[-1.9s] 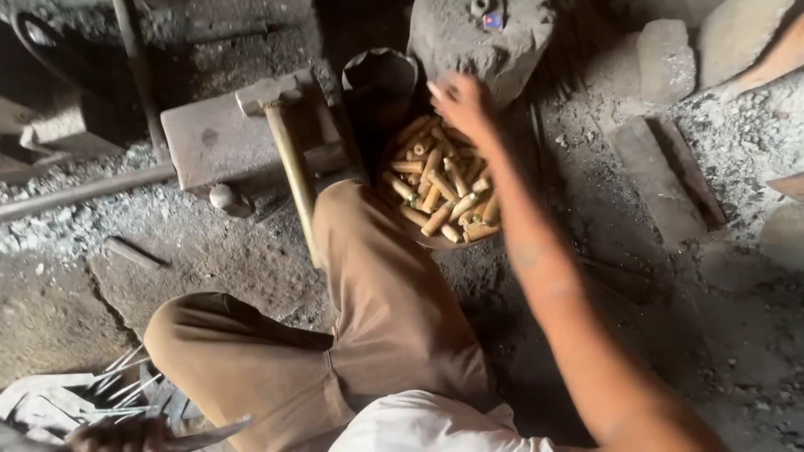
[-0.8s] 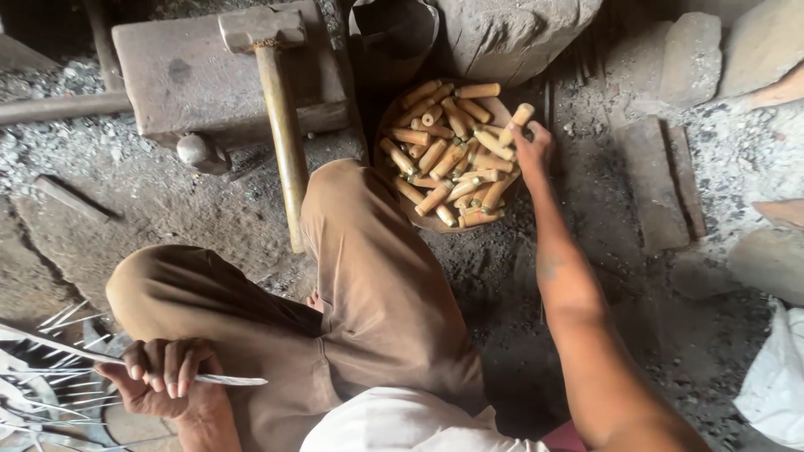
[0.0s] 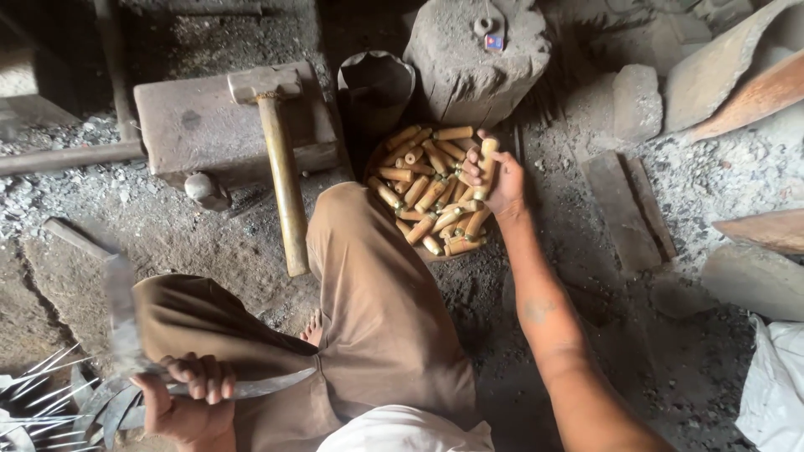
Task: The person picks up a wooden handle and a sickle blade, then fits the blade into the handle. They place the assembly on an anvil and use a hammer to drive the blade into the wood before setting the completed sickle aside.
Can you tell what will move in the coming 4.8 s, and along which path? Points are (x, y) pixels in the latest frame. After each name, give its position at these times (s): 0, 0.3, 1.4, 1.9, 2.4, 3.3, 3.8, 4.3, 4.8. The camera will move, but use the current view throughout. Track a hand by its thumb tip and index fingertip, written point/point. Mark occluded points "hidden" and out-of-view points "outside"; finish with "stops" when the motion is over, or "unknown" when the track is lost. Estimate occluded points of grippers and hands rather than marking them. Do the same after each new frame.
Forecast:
wooden handle: (485, 167) (500, 155) (466, 164) (301, 222) (225, 185) (161, 153) (196, 153) (212, 154) (208, 157)
curved sickle blade: (131, 364) (165, 357) (346, 339) (204, 306) hidden hidden hidden hidden hidden
wooden-handled hammer: (278, 151) (278, 151) (278, 151) (278, 151) (278, 151) (336, 177) (290, 198) (237, 65) (239, 44)
left hand: (129, 383)/(181, 389) (149, 385)/(202, 374) (353, 387)/(350, 383) (195, 339)/(203, 332) (237, 171)/(196, 141) (218, 128)/(210, 157) (243, 124)/(237, 150) (257, 138)/(247, 157) (253, 137)/(245, 158)
right hand: (491, 153)/(477, 134) (518, 114)/(510, 127) (500, 54)/(487, 89) (314, 38)/(342, 93) (222, 181)/(235, 169) (294, 148)/(302, 164) (232, 189)/(246, 154) (190, 64)/(195, 72) (167, 78)/(190, 82)

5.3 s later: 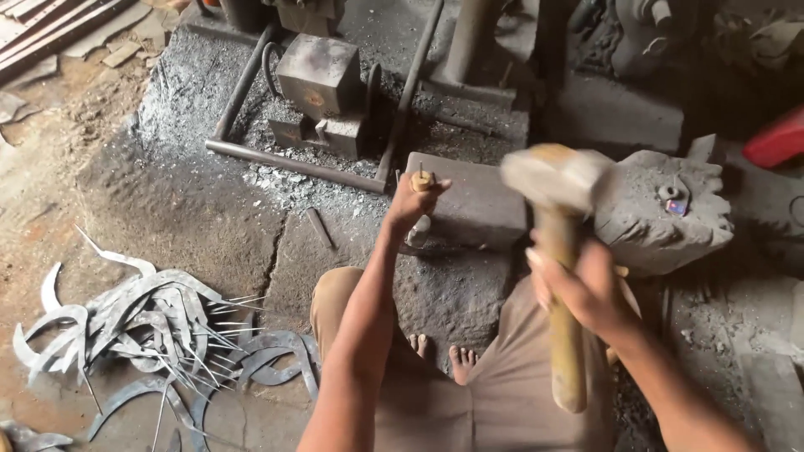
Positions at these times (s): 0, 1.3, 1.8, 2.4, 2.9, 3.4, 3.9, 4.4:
wooden handle: (422, 183) (455, 233) (455, 233) (455, 233) (455, 233) (455, 233) (455, 233) (447, 246)
curved sickle blade: hidden (457, 300) (457, 300) (457, 300) (457, 300) (457, 300) (457, 300) (439, 331)
wooden-handled hammer: (562, 257) (610, 372) (551, 366) (499, 227) (593, 254) (710, 287) (520, 243) (576, 253)
short metal chisel bar: (320, 229) (320, 229) (344, 210) (372, 188) (450, 187) (455, 195) (378, 207) (316, 216)
left hand: (449, 186)/(433, 199) (419, 208)/(415, 223) (326, 219)/(310, 216) (379, 179)/(377, 171) (454, 202)/(454, 192) (459, 206)/(459, 199) (453, 208)/(452, 202) (431, 247)/(427, 245)
right hand: (533, 265)/(530, 257) (648, 377)/(658, 366) (577, 388)/(596, 376) (492, 241)/(504, 247) (569, 295)/(575, 295) (589, 257)/(599, 263) (499, 268)/(506, 267) (566, 268)/(551, 285)

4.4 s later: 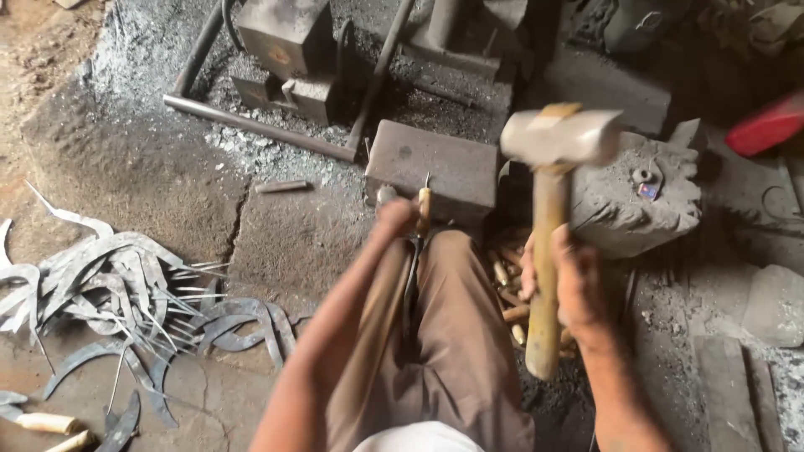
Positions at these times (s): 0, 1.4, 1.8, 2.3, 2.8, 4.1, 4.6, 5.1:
wooden handle: (423, 210) (427, 170) (429, 161) (429, 162) (435, 167) (410, 171) (412, 172) (420, 174)
curved sickle blade: (411, 296) hidden hidden hidden hidden (360, 207) (360, 216) (431, 329)
wooden-handled hammer: (550, 226) (483, 176) (458, 182) (465, 190) (466, 197) (562, 175) (523, 257) (646, 120)
left hand: (409, 209)/(405, 207) (429, 175)/(416, 186) (432, 177)/(419, 186) (436, 178)/(425, 191) (440, 182)/(428, 194) (445, 176)/(441, 175) (440, 174)/(438, 169) (436, 181)/(432, 196)
right hand: (541, 238)/(524, 254) (479, 175)/(473, 202) (447, 183)/(459, 204) (463, 185)/(463, 207) (463, 191)/(465, 214) (525, 168)/(539, 184) (493, 227)/(503, 245) (631, 104)/(616, 135)

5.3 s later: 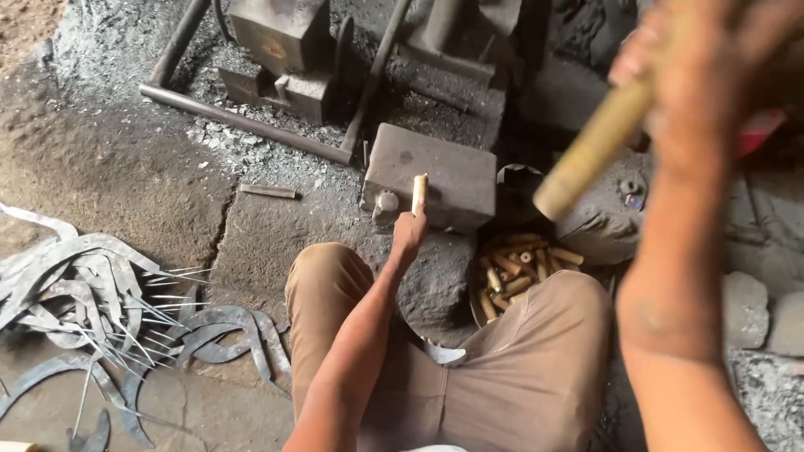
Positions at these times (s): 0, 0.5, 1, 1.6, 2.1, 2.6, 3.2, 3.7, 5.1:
wooden handle: (418, 195) (416, 197) (420, 197) (412, 190) (419, 187) (413, 196) (423, 205) (430, 222) (415, 180)
curved sickle blade: (431, 349) (430, 357) (431, 357) (423, 349) (391, 267) (439, 245) (424, 290) (381, 241) (381, 245)
wooden-handled hammer: (641, 94) (485, 191) (467, 209) (476, 222) (496, 236) (501, 226) (493, 234) (686, 239) (543, 294)
left hand: (420, 203)/(418, 223) (418, 202)/(416, 225) (421, 201)/(415, 224) (418, 199)/(409, 223) (431, 200)/(414, 205) (437, 208)/(423, 201) (440, 212)/(427, 209) (446, 209)/(434, 225) (423, 194)/(411, 194)
right hand: outside/(658, 37) (465, 162)/(469, 177) (441, 190)/(451, 202) (452, 203)/(460, 212) (486, 200)/(481, 213) (495, 197)/(481, 207) (482, 200)/(479, 209) (710, 180)/(670, 227) (509, 287)/(514, 273)

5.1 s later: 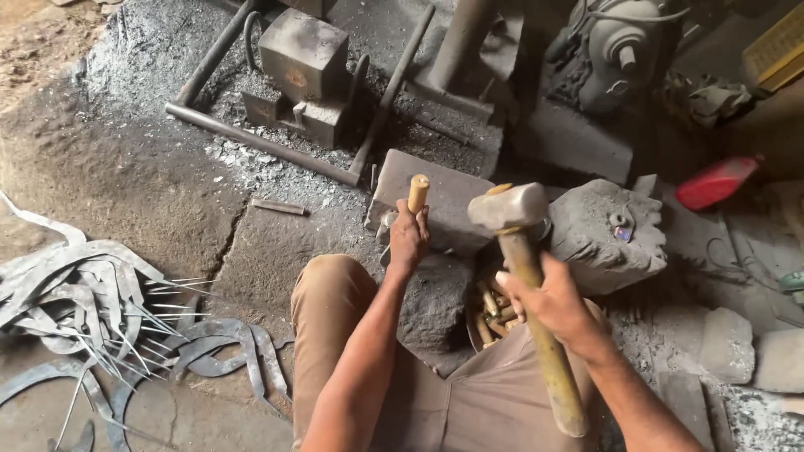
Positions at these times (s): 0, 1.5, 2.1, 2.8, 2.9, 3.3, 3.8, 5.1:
wooden handle: (417, 193) (418, 187) (431, 268) (423, 290) (426, 286) (426, 287) (420, 274) (427, 299)
curved sickle blade: (383, 251) hidden (419, 193) (435, 201) (440, 200) (443, 202) (439, 190) (450, 199)
wooden-handled hammer: (530, 289) (486, 251) (501, 257) (498, 257) (528, 229) (565, 181) (542, 188) (598, 188)
left hand: (424, 206)/(413, 206) (424, 206)/(406, 219) (443, 262)/(440, 238) (430, 249)/(435, 270) (434, 250)/(439, 276) (437, 249)/(438, 277) (432, 239)/(431, 265) (433, 251)/(438, 277)
right hand: (500, 281)/(505, 271) (478, 212)/(472, 229) (503, 236)/(491, 245) (485, 250)/(486, 258) (508, 249)/(511, 252) (543, 215)/(562, 216) (496, 217)/(505, 220) (530, 188)/(533, 193)

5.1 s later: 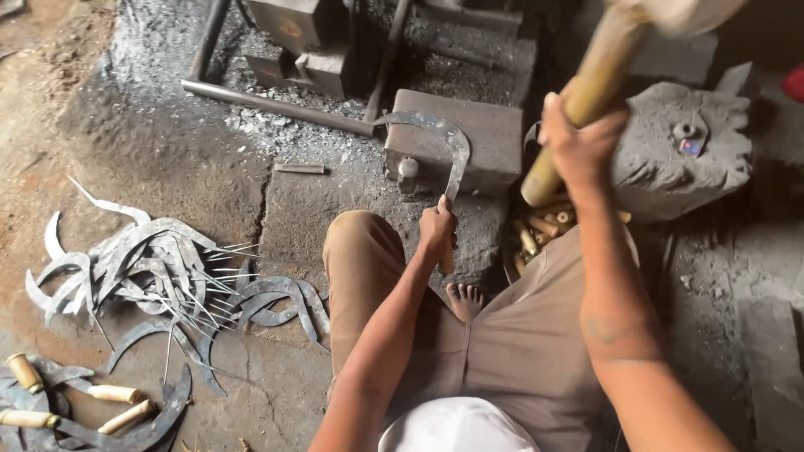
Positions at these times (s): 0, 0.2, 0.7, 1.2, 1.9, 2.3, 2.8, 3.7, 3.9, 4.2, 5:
wooden handle: (445, 245) (445, 242) (447, 248) (441, 238) (439, 233) (436, 236) (447, 242) (448, 244) (445, 244) (446, 244) (434, 213)
curved sickle blade: (455, 136) (450, 131) (461, 140) (445, 131) (423, 133) (424, 139) (403, 140) (403, 137) (402, 137) (400, 136) (446, 68)
wooden-handled hammer: (595, 88) (482, 157) (490, 149) (495, 166) (489, 133) (457, 158) (465, 144) (488, 113) (483, 128) (491, 142) (489, 164)
left hand: (444, 195)/(454, 221) (442, 192)/(451, 218) (448, 201)/(456, 229) (425, 184)/(458, 207) (433, 187)/(445, 208) (439, 192)/(444, 217) (433, 194)/(445, 217) (431, 195)/(445, 219) (426, 192)/(441, 215) (428, 193)/(443, 216) (421, 172)/(418, 164)
right hand: (512, 105)/(519, 111) (479, 160)/(490, 155) (485, 154)/(498, 152) (484, 182)/(491, 185) (470, 173)/(474, 171) (459, 184)/(465, 185) (474, 144)/(487, 146) (480, 138)/(488, 145) (474, 156)/(484, 153) (486, 162)/(496, 160) (417, 207)/(414, 204)

